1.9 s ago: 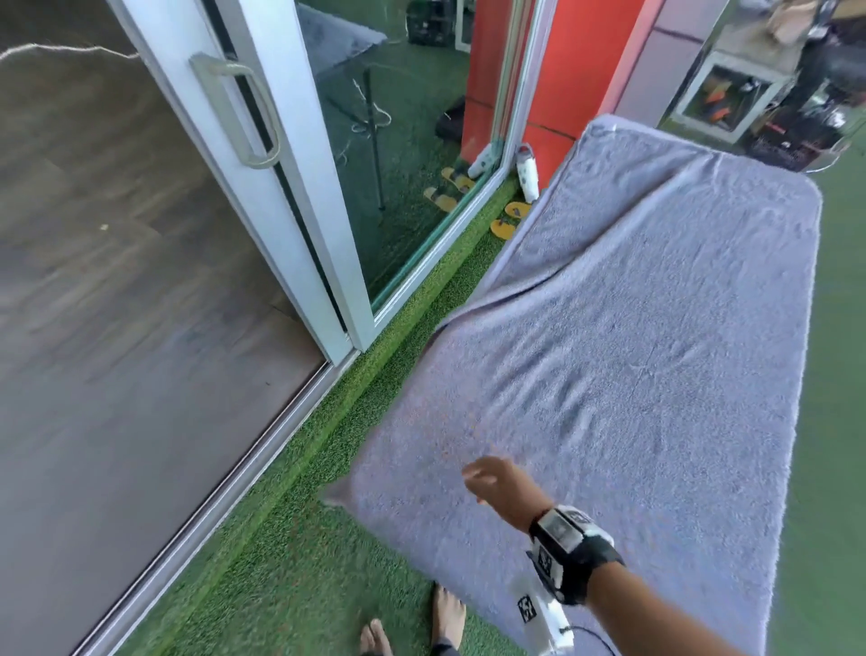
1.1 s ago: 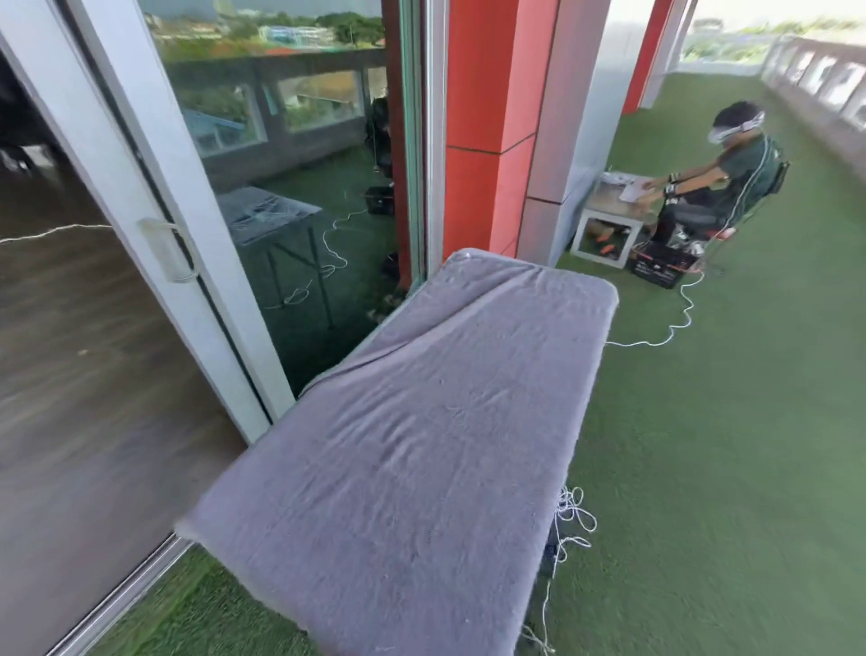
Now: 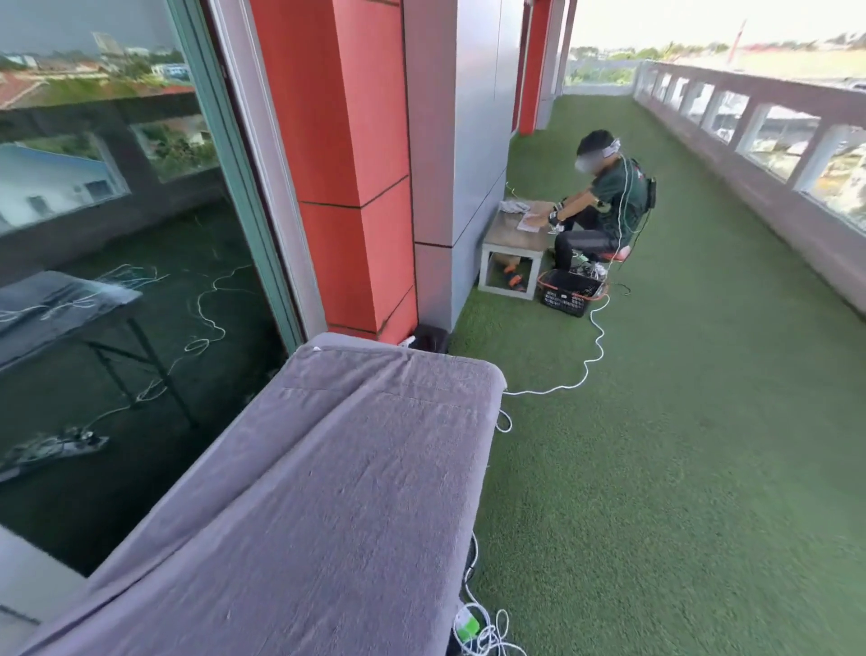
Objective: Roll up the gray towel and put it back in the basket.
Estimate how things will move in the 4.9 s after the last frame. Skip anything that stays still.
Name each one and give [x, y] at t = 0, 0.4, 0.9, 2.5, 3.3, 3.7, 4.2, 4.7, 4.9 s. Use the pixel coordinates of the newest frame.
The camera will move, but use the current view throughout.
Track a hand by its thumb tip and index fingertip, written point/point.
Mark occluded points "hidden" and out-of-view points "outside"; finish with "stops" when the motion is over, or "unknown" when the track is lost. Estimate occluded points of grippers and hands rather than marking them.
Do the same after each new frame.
gray towel: [318, 521] [318, 521] [318, 521] hidden [349, 412] [347, 408] [345, 403] [348, 401] [344, 409]

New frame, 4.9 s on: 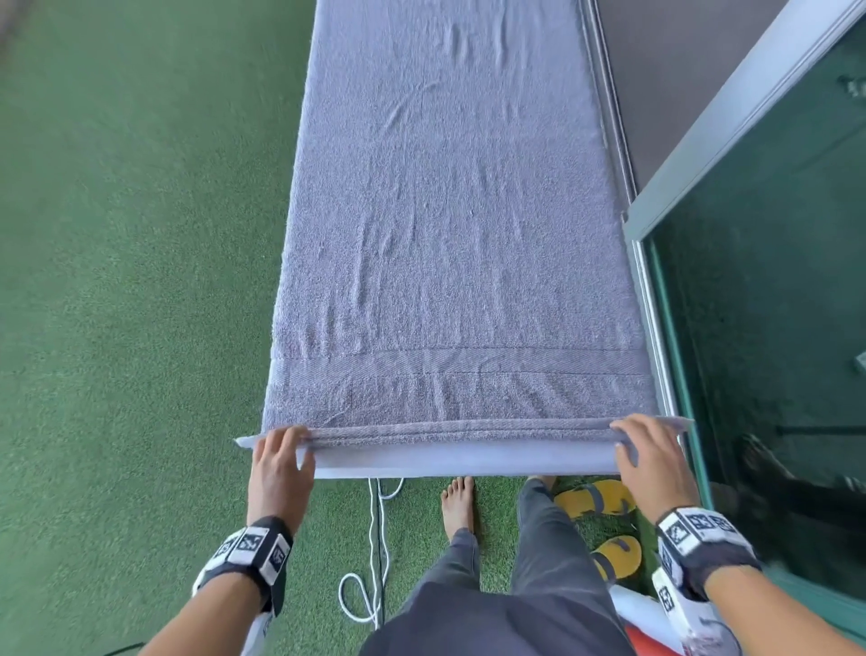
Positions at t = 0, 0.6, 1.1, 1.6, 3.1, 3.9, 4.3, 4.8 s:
left hand: [310, 458]/[308, 439] [292, 436]/[299, 444] [317, 460]/[314, 437] [293, 448]/[304, 433] [299, 456]/[314, 430] [305, 460]/[319, 435] [305, 443]/[316, 433] [308, 452]/[318, 419]
right hand: [623, 452]/[616, 432] [639, 444]/[630, 444] [627, 463]/[618, 447] [638, 454]/[624, 428] [636, 444]/[619, 427] [619, 448]/[617, 436] [624, 441]/[614, 432] [626, 448]/[613, 419]

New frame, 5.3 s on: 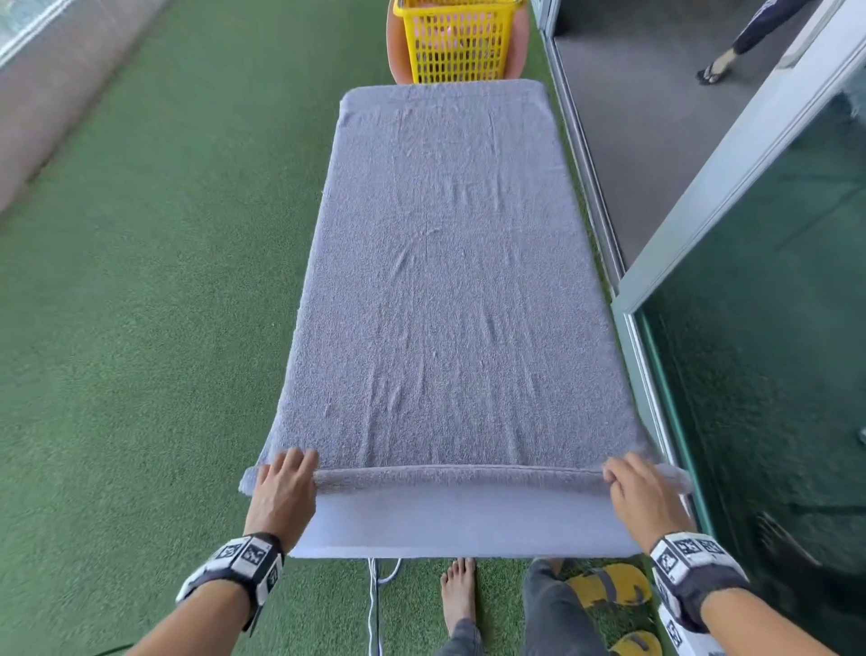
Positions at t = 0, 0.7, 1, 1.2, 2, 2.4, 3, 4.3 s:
gray towel: [455, 304] [455, 313] [455, 311] [454, 307] [454, 317] [454, 315] [457, 326] [456, 298]
left hand: [303, 491]/[312, 475] [312, 506]/[322, 513] [304, 511]/[319, 494] [308, 522]/[323, 493] [314, 519]/[325, 496] [311, 521]/[327, 497] [307, 512]/[325, 491] [324, 495]/[335, 477]
right hand: [620, 502]/[611, 492] [608, 506]/[600, 501] [633, 534]/[610, 505] [614, 521]/[599, 489] [619, 522]/[606, 497] [611, 505]/[597, 483] [620, 513]/[605, 495] [604, 478]/[591, 462]

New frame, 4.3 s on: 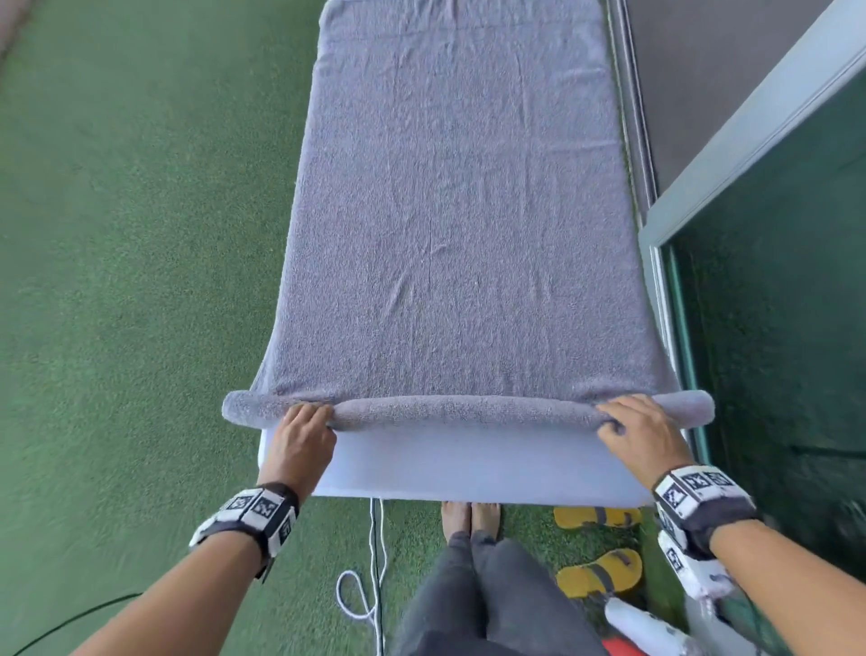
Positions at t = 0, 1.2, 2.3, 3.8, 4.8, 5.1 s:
gray towel: [464, 230] [462, 219] [457, 281] [458, 279] [458, 254] [459, 245]
left hand: [321, 439]/[331, 422] [311, 422]/[330, 407] [311, 448]/[333, 434] [313, 443]/[327, 442] [329, 411]/[332, 410] [322, 432]/[337, 403]
right hand: [614, 432]/[603, 415] [610, 419]/[596, 392] [624, 462]/[610, 458] [621, 456]/[606, 454] [614, 431]/[602, 421] [601, 421]/[598, 407]

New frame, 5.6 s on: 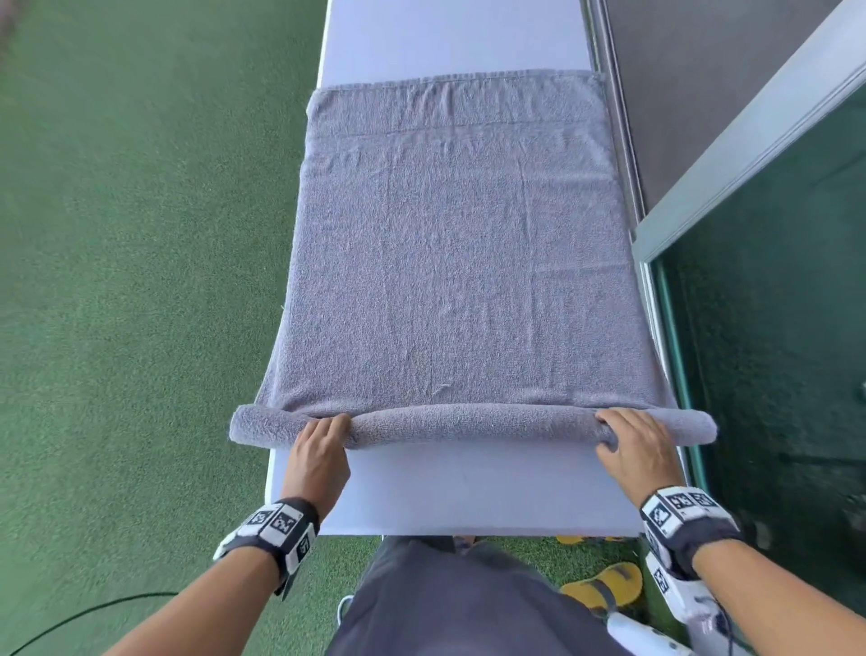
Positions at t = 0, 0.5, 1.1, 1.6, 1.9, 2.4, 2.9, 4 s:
gray towel: [464, 271] [461, 275] [466, 271] [467, 299] [467, 321] [463, 311] [464, 298] [464, 301]
left hand: [327, 460]/[349, 432] [324, 433]/[336, 422] [333, 442]/[348, 421] [339, 460]/[351, 438] [339, 477]/[350, 468] [330, 475]/[348, 458] [328, 444]/[348, 435] [324, 458]/[349, 436]
right hand: [607, 455]/[600, 424] [607, 422]/[598, 409] [598, 426]/[589, 395] [602, 468]/[592, 438] [609, 465]/[594, 441] [606, 449]/[594, 446] [601, 435]/[600, 435] [602, 463]/[595, 431]

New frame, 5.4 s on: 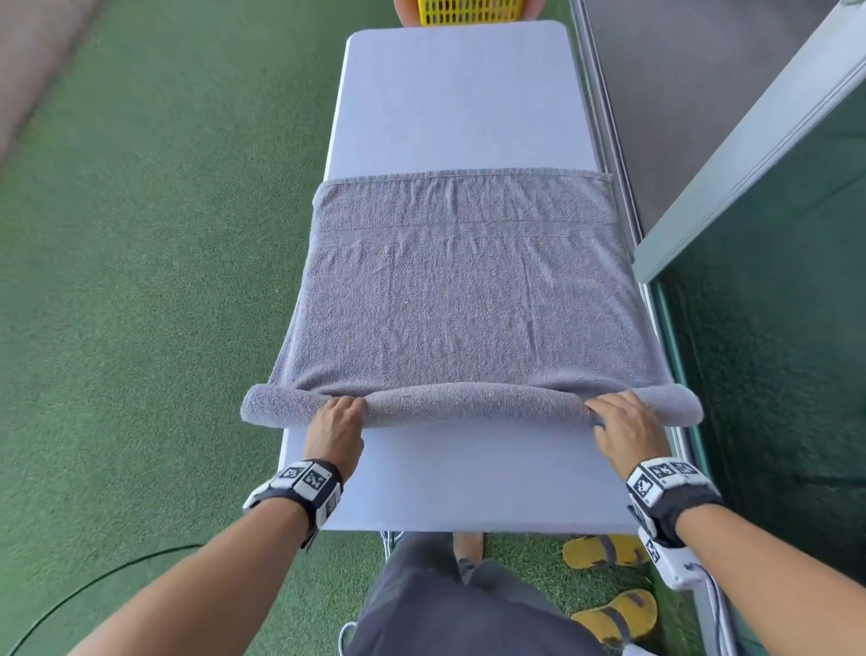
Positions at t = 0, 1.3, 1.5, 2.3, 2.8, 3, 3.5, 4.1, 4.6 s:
gray towel: [468, 304] [469, 335] [467, 331] [469, 347] [470, 349] [472, 362] [476, 371] [476, 377] [475, 385]
left hand: [345, 432]/[361, 416] [340, 479]/[360, 435] [338, 471]/[360, 432] [372, 448]/[358, 414] [373, 440]/[353, 392] [365, 452]/[362, 435] [380, 456]/[384, 428] [372, 478]/[373, 431] [371, 443]/[375, 409]
right hand: [605, 439]/[592, 414] [605, 480]/[597, 439] [600, 473]/[593, 433] [574, 454]/[587, 410] [570, 443]/[587, 389] [586, 459]/[582, 426] [600, 462]/[588, 423] [594, 485]/[587, 425] [590, 438]/[578, 403]

